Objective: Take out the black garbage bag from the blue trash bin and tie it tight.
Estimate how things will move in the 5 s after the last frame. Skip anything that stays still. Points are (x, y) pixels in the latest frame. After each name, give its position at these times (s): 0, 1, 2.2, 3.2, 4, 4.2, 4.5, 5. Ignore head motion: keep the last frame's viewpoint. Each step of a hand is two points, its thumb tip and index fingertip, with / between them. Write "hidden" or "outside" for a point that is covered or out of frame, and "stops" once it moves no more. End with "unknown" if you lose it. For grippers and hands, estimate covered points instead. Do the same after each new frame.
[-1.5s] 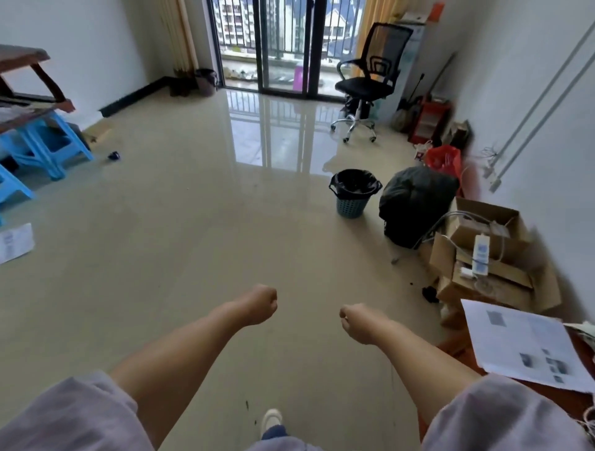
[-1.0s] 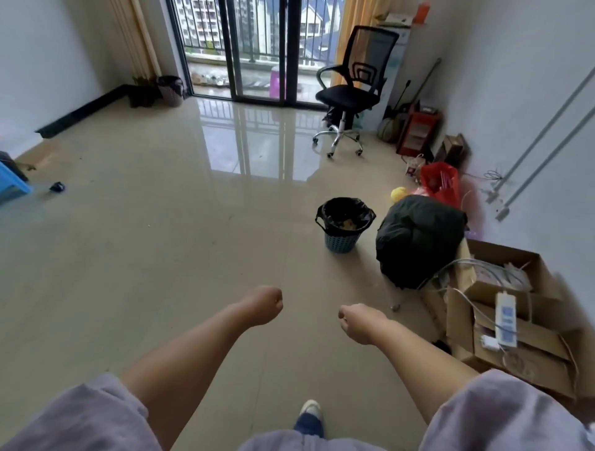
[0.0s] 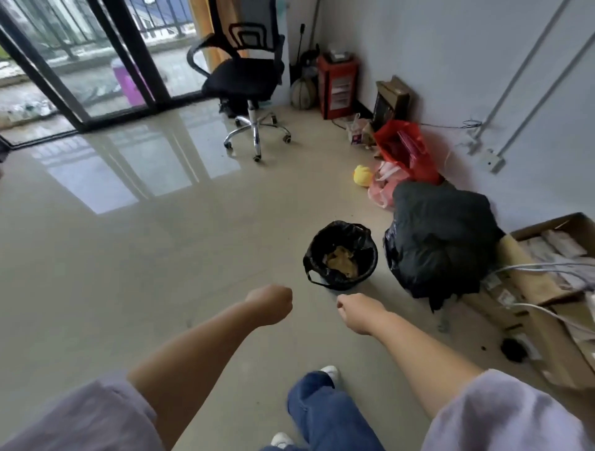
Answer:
black garbage bag: (341, 254) (339, 256) (298, 242) (299, 243) (293, 245) (296, 245) (289, 247) (289, 249)
left hand: (285, 298)/(283, 301) (317, 248)/(315, 234) (277, 232)/(271, 237) (290, 233)/(293, 234) (279, 225)/(279, 227) (277, 223)/(279, 223) (289, 222)/(292, 222) (293, 246)/(298, 220)
right hand: (342, 305)/(341, 307) (365, 267)/(372, 261) (328, 248)/(325, 250) (318, 251)/(313, 253) (323, 251)/(324, 252) (333, 239)/(330, 238) (305, 226)/(300, 224) (298, 225)/(294, 219)

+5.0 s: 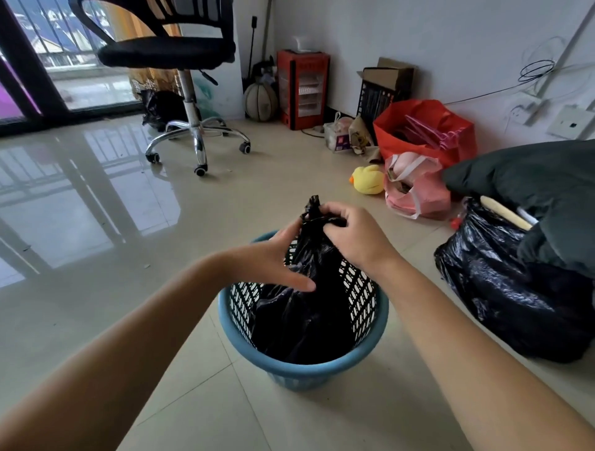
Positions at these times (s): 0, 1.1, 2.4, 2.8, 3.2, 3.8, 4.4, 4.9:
black garbage bag: (303, 302) (305, 301) (362, 347) (365, 336) (364, 345) (378, 327) (370, 343) (358, 364)
left hand: (316, 289)/(313, 221) (275, 259)/(264, 233) (312, 305)/(309, 306) (337, 233)/(344, 239) (335, 234)/(343, 233) (381, 226)/(400, 222) (346, 271)/(360, 265) (355, 294)/(367, 291)
right hand: (322, 225)/(306, 212) (322, 256)/(316, 252) (358, 303)/(355, 297) (391, 263)/(382, 261) (374, 258)/(376, 259) (369, 268)/(361, 237) (368, 253)/(355, 293) (361, 296)/(347, 262)

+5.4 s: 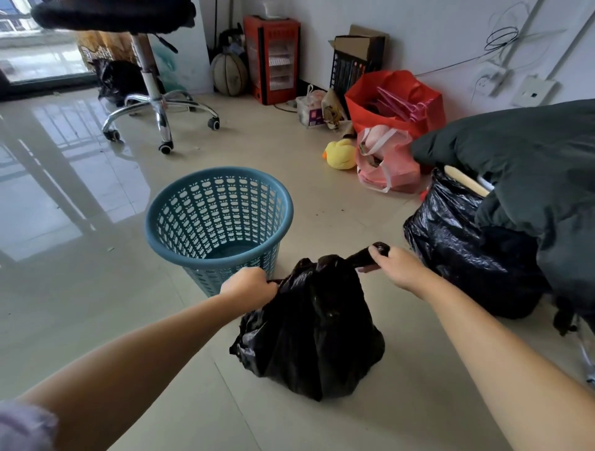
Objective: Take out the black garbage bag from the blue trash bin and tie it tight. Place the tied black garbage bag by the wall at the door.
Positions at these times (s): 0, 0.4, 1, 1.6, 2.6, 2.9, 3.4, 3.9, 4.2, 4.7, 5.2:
black garbage bag: (311, 330) (309, 348) (308, 342) (301, 350) (335, 296) outside hidden hidden hidden hidden hidden
left hand: (270, 284)/(260, 296) (210, 315)/(202, 328) (312, 262)/(328, 227) (317, 276)/(305, 283) (335, 218)/(312, 238) outside unknown
right hand: (371, 245)/(368, 268) (401, 328)/(408, 350) (317, 264)/(304, 266) (335, 272)/(346, 283) (355, 220)/(369, 231) outside unknown

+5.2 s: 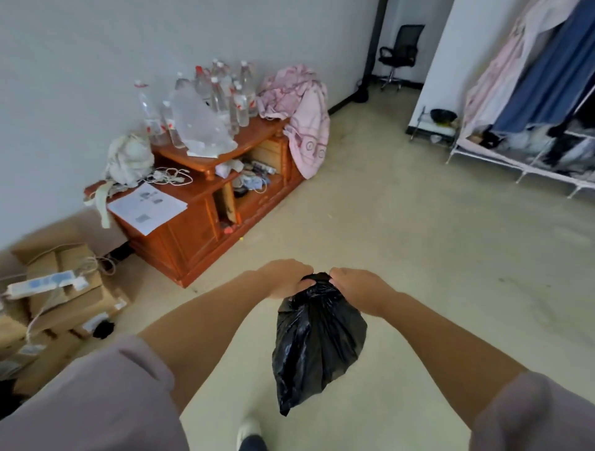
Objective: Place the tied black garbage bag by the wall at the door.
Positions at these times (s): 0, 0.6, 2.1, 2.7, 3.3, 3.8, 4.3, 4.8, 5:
black garbage bag: (317, 339) (341, 221) (416, 116) (411, 89) (399, 73) (395, 62) (388, 58) stops
left hand: (315, 279)/(304, 283) (359, 190)/(351, 194) (419, 96)/(414, 99) (413, 74)/(409, 77) (401, 60)/(398, 61) (395, 52)/(392, 55) (390, 47)/(387, 50) (388, 45)/(386, 48) (385, 45)/(383, 48)
right hand: (333, 279)/(341, 286) (370, 190)/(376, 194) (427, 95)/(429, 98) (419, 73)/(420, 76) (406, 59)/(407, 62) (399, 50)/(400, 53) (394, 47)/(395, 50) (392, 44)/(392, 47) (389, 44)/(389, 47)

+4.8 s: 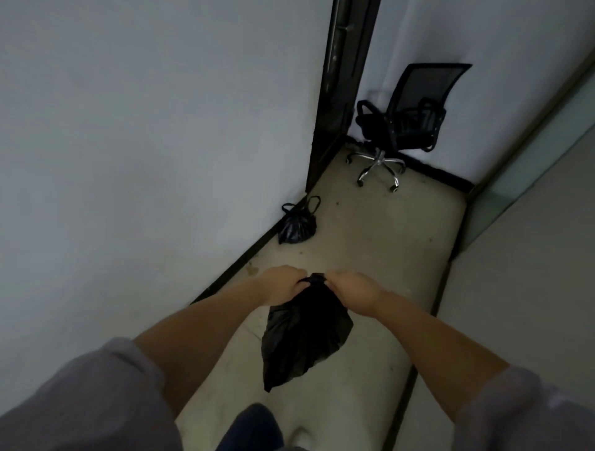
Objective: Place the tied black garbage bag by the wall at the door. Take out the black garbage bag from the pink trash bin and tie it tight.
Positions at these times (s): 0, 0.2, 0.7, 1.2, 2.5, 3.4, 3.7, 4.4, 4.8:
black garbage bag: (305, 330) (308, 285) (298, 227) (280, 230) (273, 233) (273, 233) (273, 233) hidden hidden
left hand: (307, 280)/(295, 288) (305, 241)/(297, 248) (289, 195)/(286, 202) (251, 189)/(254, 185) (251, 188)/(251, 182) (235, 155)/(234, 158) (211, 182)/(208, 187) (273, 416)/(265, 424) outside
right hand: (327, 282)/(331, 284) (324, 242)/(328, 247) (305, 192)/(306, 200) (275, 208)/(275, 212) (280, 186)/(287, 191) (264, 148)/(262, 150) (237, 162)/(236, 168) (231, 348)/(227, 351) outside

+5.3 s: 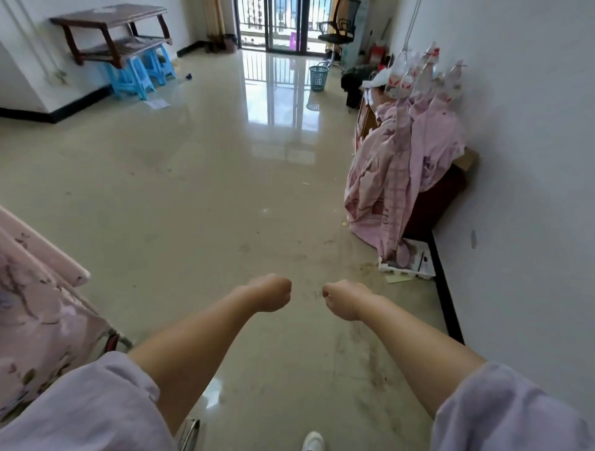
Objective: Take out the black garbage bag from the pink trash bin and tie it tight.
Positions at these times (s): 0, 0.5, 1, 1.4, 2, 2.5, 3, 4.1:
left hand: (285, 289)/(283, 293) (260, 204)/(259, 211) (261, 146)/(260, 153) (267, 110)/(268, 117) (255, 81)/(256, 86) (259, 63)/(259, 68) (257, 56)/(254, 60) (257, 33)/(255, 37)
right hand: (330, 291)/(326, 292) (300, 201)/(299, 206) (293, 148)/(293, 153) (296, 113)/(297, 118) (277, 80)/(278, 86) (278, 64)/(279, 69) (268, 57)/(269, 62) (265, 35)/(266, 39)

